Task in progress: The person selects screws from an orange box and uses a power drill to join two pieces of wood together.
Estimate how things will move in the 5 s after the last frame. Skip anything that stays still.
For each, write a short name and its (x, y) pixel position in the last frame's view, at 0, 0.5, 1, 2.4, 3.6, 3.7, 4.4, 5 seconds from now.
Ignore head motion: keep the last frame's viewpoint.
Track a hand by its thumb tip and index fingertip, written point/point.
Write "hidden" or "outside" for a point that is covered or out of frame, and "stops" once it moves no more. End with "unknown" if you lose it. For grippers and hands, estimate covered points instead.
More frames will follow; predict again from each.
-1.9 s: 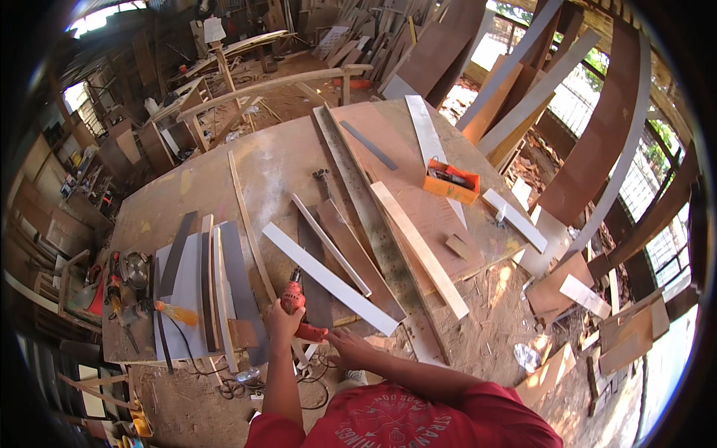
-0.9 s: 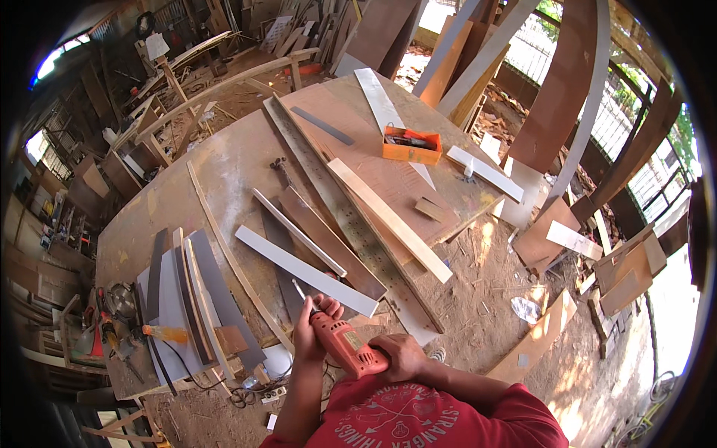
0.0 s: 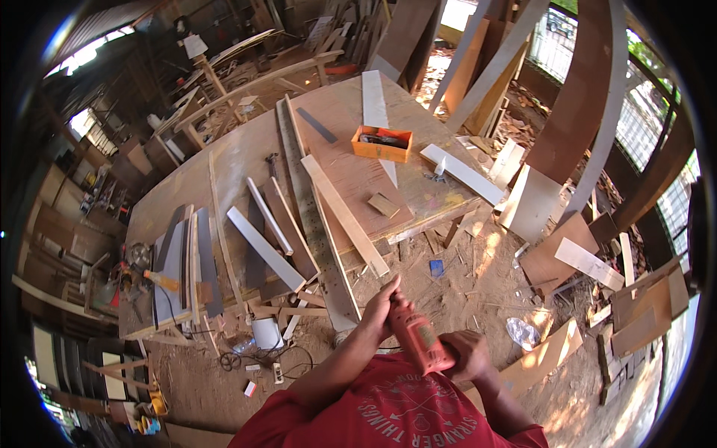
red corded power drill: (416, 334) (542, 233) (455, 234) (368, 194) (368, 194) (368, 194) (352, 195) (337, 202)
light wooden plank with one white face: (345, 214) (345, 214) (345, 214) (346, 180) (332, 183) (330, 184) (304, 185) (351, 155)
small white glue bottle: (440, 168) (440, 168) (440, 168) (443, 163) (409, 178) (403, 179) (381, 172) (381, 172)
left hand: (397, 275)/(399, 291) (421, 344)/(423, 333) (420, 281)/(417, 277) (393, 233)/(390, 233) (393, 232)/(388, 235) (392, 234)/(387, 236) (363, 243)/(358, 242) (383, 226)/(379, 223)
right hand: (438, 366)/(442, 338) (540, 283)/(556, 259) (467, 256)/(476, 244) (442, 181)/(446, 169) (407, 186)/(413, 185) (402, 187)/(407, 185) (377, 214)/(373, 203) (437, 188)/(436, 179)

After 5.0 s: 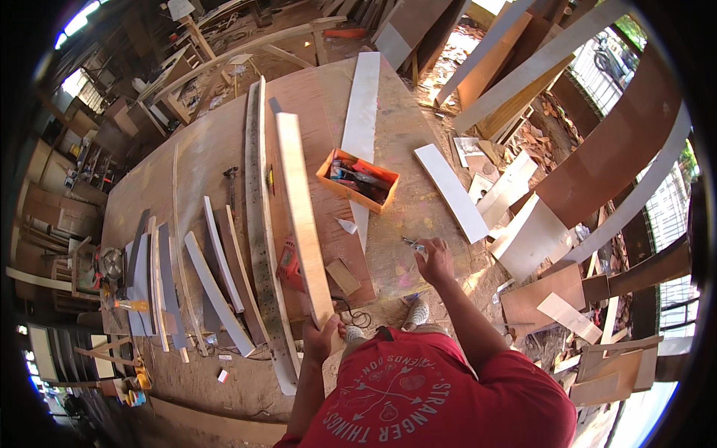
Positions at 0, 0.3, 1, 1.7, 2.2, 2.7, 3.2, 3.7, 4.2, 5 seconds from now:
red corded power drill: (289, 263) (289, 263) (289, 263) (289, 263) (289, 263) (294, 252) (294, 257) (296, 256) (296, 256) (317, 273)
light wooden plank with one white face: (303, 218) (374, 210) (400, 222) (400, 204) (395, 215) (395, 215) (395, 215) (398, 204) (397, 204) (396, 214)
left hand: (333, 316)/(331, 305) (369, 311)/(370, 304) (397, 296)/(386, 293) (395, 269)/(380, 257) (371, 315)/(370, 307) (307, 326)/(307, 320) (297, 307)/(294, 301) (311, 306)/(306, 301) (306, 308)/(303, 303) (285, 304)/(285, 295)
right hand: (414, 255)/(415, 242) (414, 252)/(416, 239) (439, 237)/(441, 234) (424, 261)/(423, 256) (378, 308)/(376, 303) (302, 291)/(302, 251) (322, 286)/(322, 255) (390, 267)/(403, 251) (365, 275)/(371, 257) (327, 311)/(335, 259)

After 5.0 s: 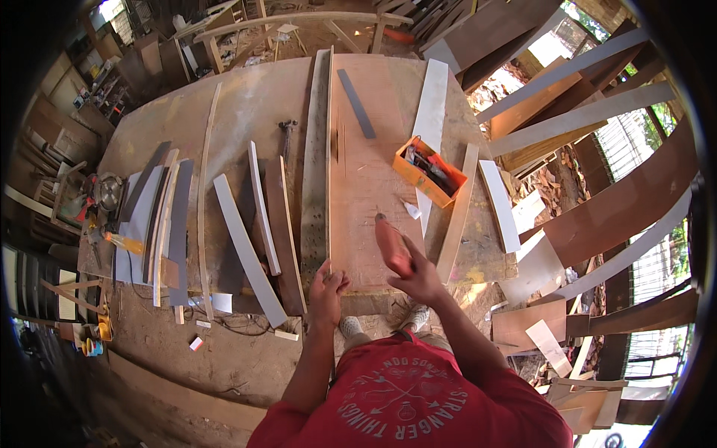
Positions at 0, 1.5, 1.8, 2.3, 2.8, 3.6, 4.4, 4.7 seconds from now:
red corded power drill: (392, 246) (523, 317) (522, 319) (518, 317) (519, 318) (510, 314) (508, 291) (507, 284)
left hand: (336, 274)/(333, 265) (439, 274)/(442, 273) (435, 263)/(437, 263) (439, 264)/(437, 263) (442, 274)/(439, 271) (429, 279)/(434, 281) (440, 284)/(445, 285) (439, 283)/(446, 285)
right hand: (391, 287)/(406, 238) (536, 348)/(525, 306) (530, 353)/(526, 311) (526, 353)/(522, 309) (525, 354)/(523, 310) (522, 349)/(513, 303) (532, 317)/(519, 281) (530, 308)/(515, 274)

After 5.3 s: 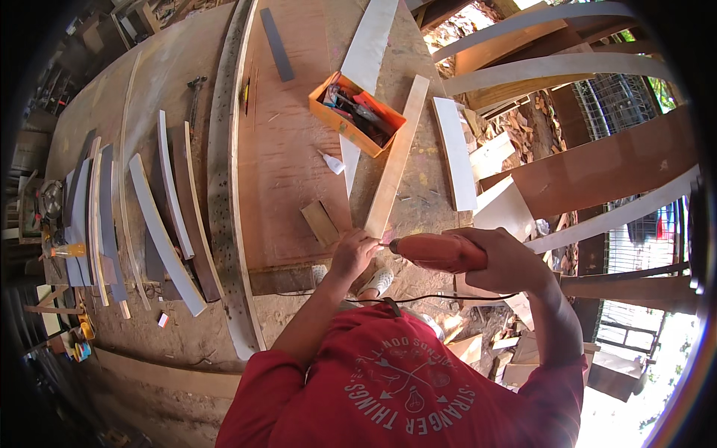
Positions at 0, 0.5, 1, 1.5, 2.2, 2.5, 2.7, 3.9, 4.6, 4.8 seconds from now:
red corded power drill: (437, 252) (433, 245) (432, 242) (432, 245) (434, 251) (477, 271) (488, 283) (451, 293) (441, 287) (437, 281)
left hand: (378, 248)/(378, 243) (378, 246)/(380, 242) (378, 246)/(379, 241) (380, 247)/(379, 242) (379, 246)/(377, 241) (374, 232)/(379, 222) (391, 205)/(394, 195) (352, 247)/(358, 250) (372, 249)/(380, 251) (371, 250)/(380, 250)
right hand: (471, 278)/(449, 237) (469, 267)/(446, 234) (470, 264)/(446, 234) (469, 266)/(445, 236) (468, 276)/(445, 241) (490, 307)/(484, 274) (493, 319)/(491, 296) (472, 321)/(468, 280) (465, 317)/(460, 272) (464, 311)/(457, 265)

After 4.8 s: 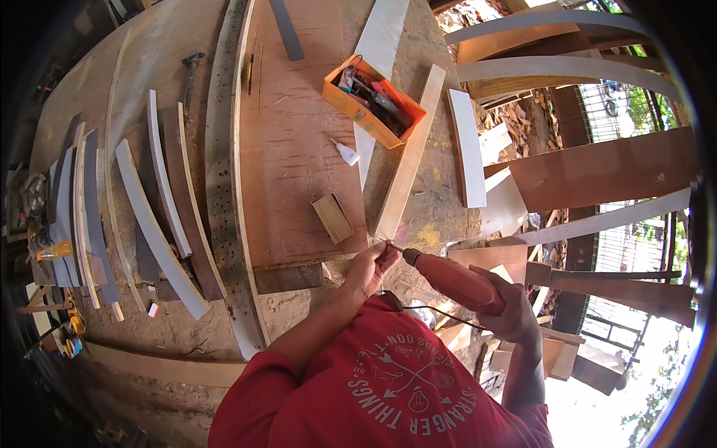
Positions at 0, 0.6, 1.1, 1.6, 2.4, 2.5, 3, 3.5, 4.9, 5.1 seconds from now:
red corded power drill: (457, 283) (453, 270) (446, 265) (448, 257) (447, 252) (447, 252) (450, 249) (445, 251) (440, 253) (438, 252)
left hand: (380, 243)/(388, 244) (380, 242)/(383, 245) (379, 242)/(382, 234) (381, 239)/(381, 234) (382, 238)/(380, 234) stops
right hand: (482, 313)/(476, 268) (480, 301)/(468, 252) (476, 291)/(461, 250) (481, 283)/(463, 243) (481, 274)/(463, 240) (481, 274)/(463, 241) (484, 271)/(466, 239) (475, 271)/(457, 241) (471, 276)/(453, 242) (472, 274)/(451, 243)

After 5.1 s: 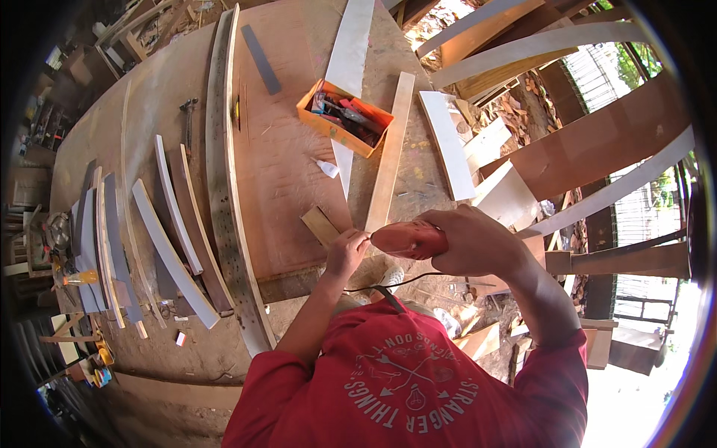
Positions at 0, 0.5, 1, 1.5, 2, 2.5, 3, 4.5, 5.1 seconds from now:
red corded power drill: (408, 240) (492, 256) (500, 264) (464, 231) (394, 210) (367, 196) (372, 186) (376, 195) (376, 195)
light wooden plank with one white face: (390, 155) (390, 155) (405, 158) (387, 190) (250, 241) (180, 228) (183, 187) (291, 132) (223, 218)
left hand: (368, 241)/(367, 236) (360, 223)/(359, 214) (398, 206)/(384, 201) (395, 271)/(388, 226) (323, 312)/(300, 254) (284, 287)/(252, 257) (276, 256)/(245, 229) (351, 254)/(330, 221) (277, 237)/(260, 226)
right hand: (445, 257)/(421, 229) (497, 291)/(492, 272) (497, 293)/(496, 277) (471, 260)/(465, 246) (410, 232)/(395, 223) (384, 209)/(371, 205) (382, 199)/(396, 182) (357, 265)/(342, 246) (373, 266)/(357, 245)

